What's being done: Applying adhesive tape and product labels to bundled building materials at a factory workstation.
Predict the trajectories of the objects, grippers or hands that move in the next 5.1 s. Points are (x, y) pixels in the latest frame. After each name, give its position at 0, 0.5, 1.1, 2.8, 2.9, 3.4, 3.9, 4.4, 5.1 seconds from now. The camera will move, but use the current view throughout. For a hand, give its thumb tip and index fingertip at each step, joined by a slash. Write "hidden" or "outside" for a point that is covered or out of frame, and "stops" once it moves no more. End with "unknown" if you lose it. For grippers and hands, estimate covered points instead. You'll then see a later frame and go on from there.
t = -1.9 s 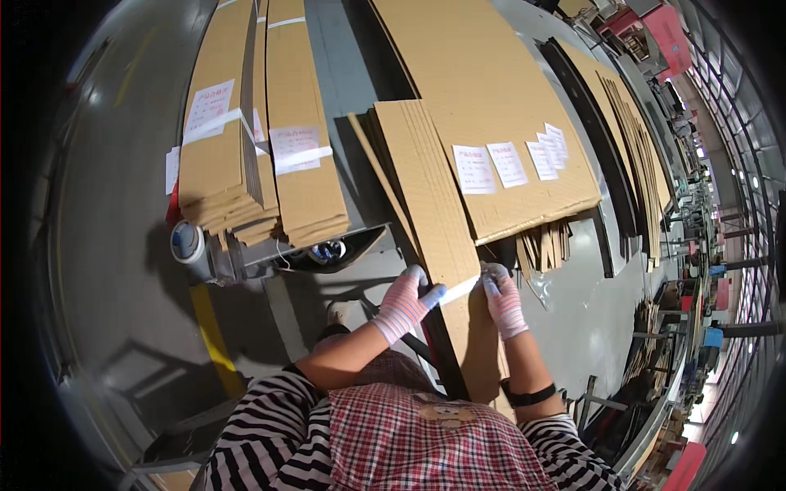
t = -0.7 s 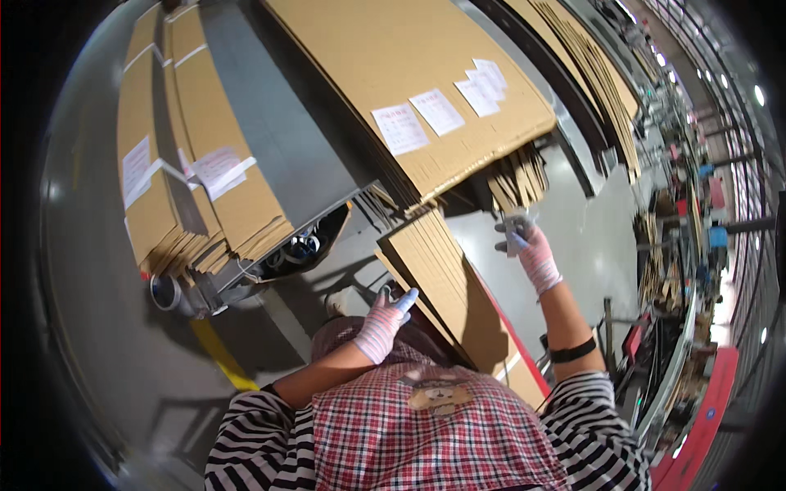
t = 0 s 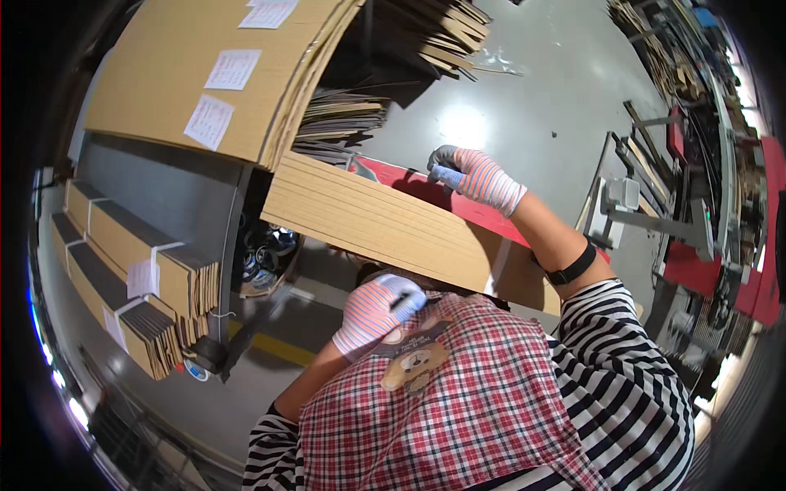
bundle of long cardboard strips: (473, 257) (488, 262) (439, 281) (454, 249) (458, 239) (428, 231) (498, 260) (567, 297) (344, 380)
roll of white tape: (442, 163) (497, 196) (314, 209) (280, 174) (322, 129) hidden hidden hidden (353, 348)
left hand: (423, 296)/(418, 285) (450, 280)/(487, 233) (332, 255)/(332, 262) (329, 198)/(309, 180) (333, 187)/(301, 179) (392, 198)/(376, 187) (455, 269)/(476, 219) (530, 331)/(571, 273) (376, 410)/(309, 370)
right hand: (436, 175)/(436, 177) (491, 203)/(487, 198) (354, 243)/(287, 246) (296, 212)/(276, 183) (331, 162)/(327, 152) (347, 144)/(344, 139) (497, 327)/(485, 324) (607, 321)/(607, 297) (383, 394)/(331, 373)

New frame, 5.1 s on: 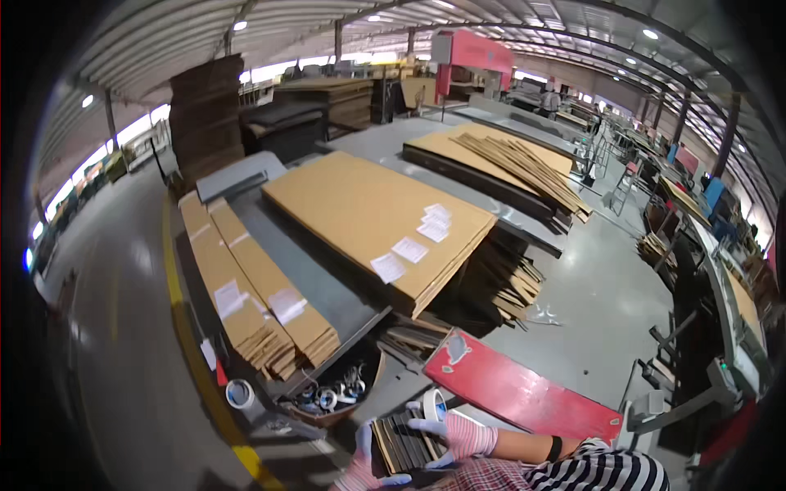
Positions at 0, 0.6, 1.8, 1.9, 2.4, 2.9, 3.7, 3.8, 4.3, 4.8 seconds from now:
bundle of long cardboard strips: (405, 442) (422, 421) (352, 276) (313, 263) (243, 269) (245, 249) stops
roll of white tape: (434, 406) (469, 380) hidden hidden (333, 319) (514, 368) (496, 338) stops
red-topped metal bench: (522, 393) (522, 393) hidden hidden hidden (500, 389) (512, 376) stops
stack of wide cardboard sheets: (375, 209) (375, 209) (375, 209) (375, 209) (375, 209) (375, 209) (375, 209) (375, 209) (392, 225) (386, 227)
left hand: (415, 482)/(383, 423) (429, 464)/(423, 402) (325, 279)/(374, 247) (283, 260)/(305, 221) (255, 303)/(249, 280) (438, 362)/(429, 360) (367, 326)/(367, 328) (352, 307)/(352, 314) (357, 285)/(373, 283) (362, 283)/(372, 288)
right hand: (431, 466)/(408, 420) (462, 455)/(445, 392) (508, 386)/(484, 364) (432, 339)/(414, 322) (330, 325)/(330, 325) (509, 362)/(516, 369) (495, 296)/(492, 289) (494, 258)/(492, 253) (465, 210)/(472, 215) (463, 212)/(466, 214)

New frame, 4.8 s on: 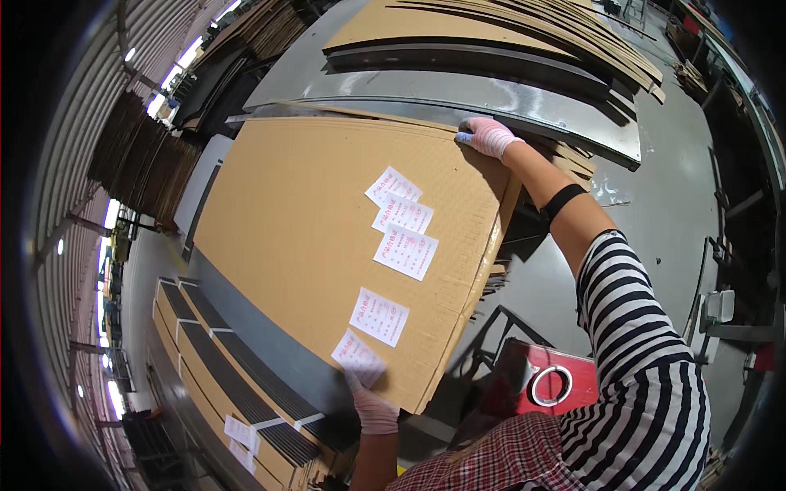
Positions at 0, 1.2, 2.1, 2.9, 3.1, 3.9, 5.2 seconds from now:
red-handled knife: (293, 476) (293, 476) (293, 476) (293, 476) (293, 476) (261, 478) (472, 382)
red-topped metal bench: (565, 387) (591, 381) (590, 410) stops
left hand: (346, 369)/(364, 352) (384, 329)/(370, 305) (366, 358)/(358, 343) (391, 437)/(374, 417) outside (280, 488)/(273, 480) (412, 321)/(398, 282)
right hand: (459, 139)/(465, 134) (485, 417)/(495, 397) (448, 351)/(417, 349) (487, 403)/(471, 409) (475, 420)/(467, 424) (443, 480)/(444, 466) (509, 402)/(495, 373)

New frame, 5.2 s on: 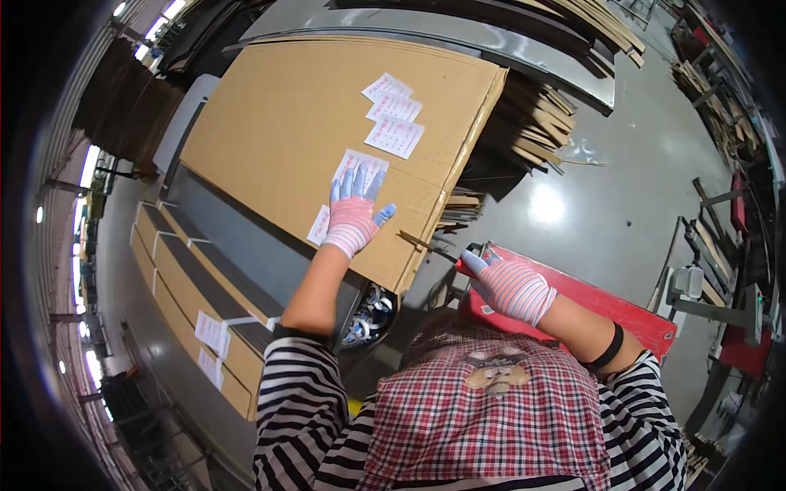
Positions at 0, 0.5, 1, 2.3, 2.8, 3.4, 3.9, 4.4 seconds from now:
bundle of long cardboard strips: (264, 194) (264, 194) (264, 194) (264, 194) (264, 194) (274, 199) (342, 231) (344, 230)
red-handled knife: (450, 257) (417, 245) hidden (330, 352) (235, 397) hidden hidden hidden
right hand: (485, 285)/(471, 254) (468, 258)/(471, 250) (432, 256)/(435, 247) (375, 366)/(369, 356) (398, 345)/(400, 335) (436, 236)/(404, 242) (519, 275)/(481, 283) (558, 307)/(548, 293)

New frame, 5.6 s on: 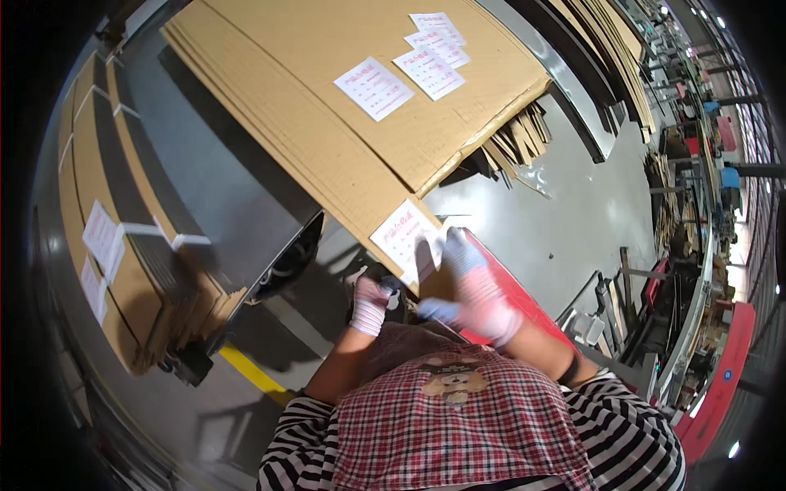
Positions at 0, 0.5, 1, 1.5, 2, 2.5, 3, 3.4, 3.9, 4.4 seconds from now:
bundle of long cardboard strips: (301, 147) (305, 160) (276, 132) (312, 147) (366, 218) (418, 252) (403, 240) (404, 239) (403, 236) (387, 215)
roll of white tape: (388, 292) (409, 258) (432, 219) (456, 179) (517, 299) (508, 229) (460, 187) (445, 217) (380, 275) (438, 313)
left hand: (392, 277)/(389, 268) (397, 253)/(402, 228) (407, 243)/(402, 229) (435, 270)/(411, 242) (452, 321)/(424, 290) (417, 275)/(383, 257) (393, 301)/(393, 311) (386, 274)/(383, 266) (362, 273)/(375, 267) (439, 256)/(409, 229)
right hand: (432, 291)/(442, 235) (416, 311)/(420, 255) (429, 285)/(420, 245) (462, 201)/(458, 195) (508, 292)/(508, 287) (500, 241)/(495, 231) (462, 220)/(447, 210) (422, 307)/(433, 244) (421, 300)/(428, 249) (446, 262)/(433, 233)

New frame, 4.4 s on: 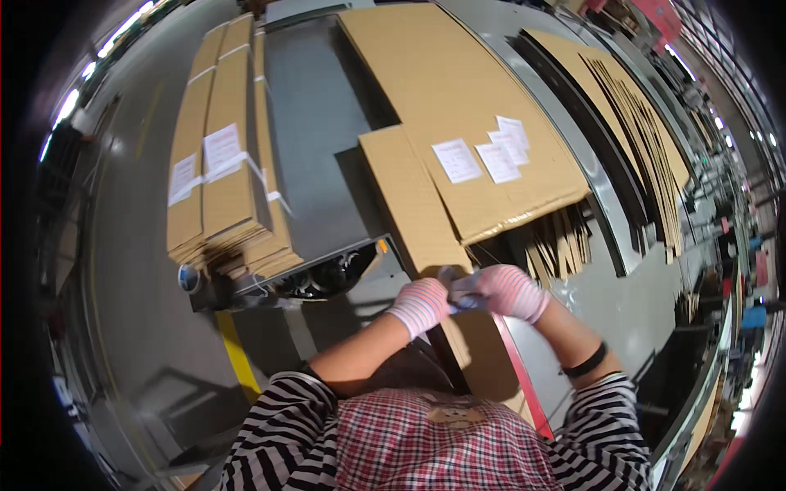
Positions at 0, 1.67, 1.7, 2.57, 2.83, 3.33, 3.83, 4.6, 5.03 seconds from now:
bundle of long cardboard strips: (436, 258) (499, 390) (499, 390) (495, 352) (494, 348) (502, 388) (494, 379) (513, 426) (530, 461)
roll of white tape: (457, 287) (492, 317) (491, 302) (478, 265) (419, 274) (477, 269) (538, 261) hidden hidden
left hand: (464, 302)/(448, 277) (455, 336)/(447, 335) (453, 338)/(444, 340) (452, 284)/(459, 285) (404, 314)/(413, 314) (457, 298)/(474, 281) (491, 332)/(486, 321) (487, 441)/(526, 430) (482, 469)/(538, 447)
right hand: (469, 298)/(467, 275) (467, 346)/(440, 323) (468, 342)/(443, 314) (443, 340)/(465, 296) (446, 335)/(469, 294) (456, 302)/(455, 278) (483, 277)/(482, 274) (460, 461)/(460, 451) outside

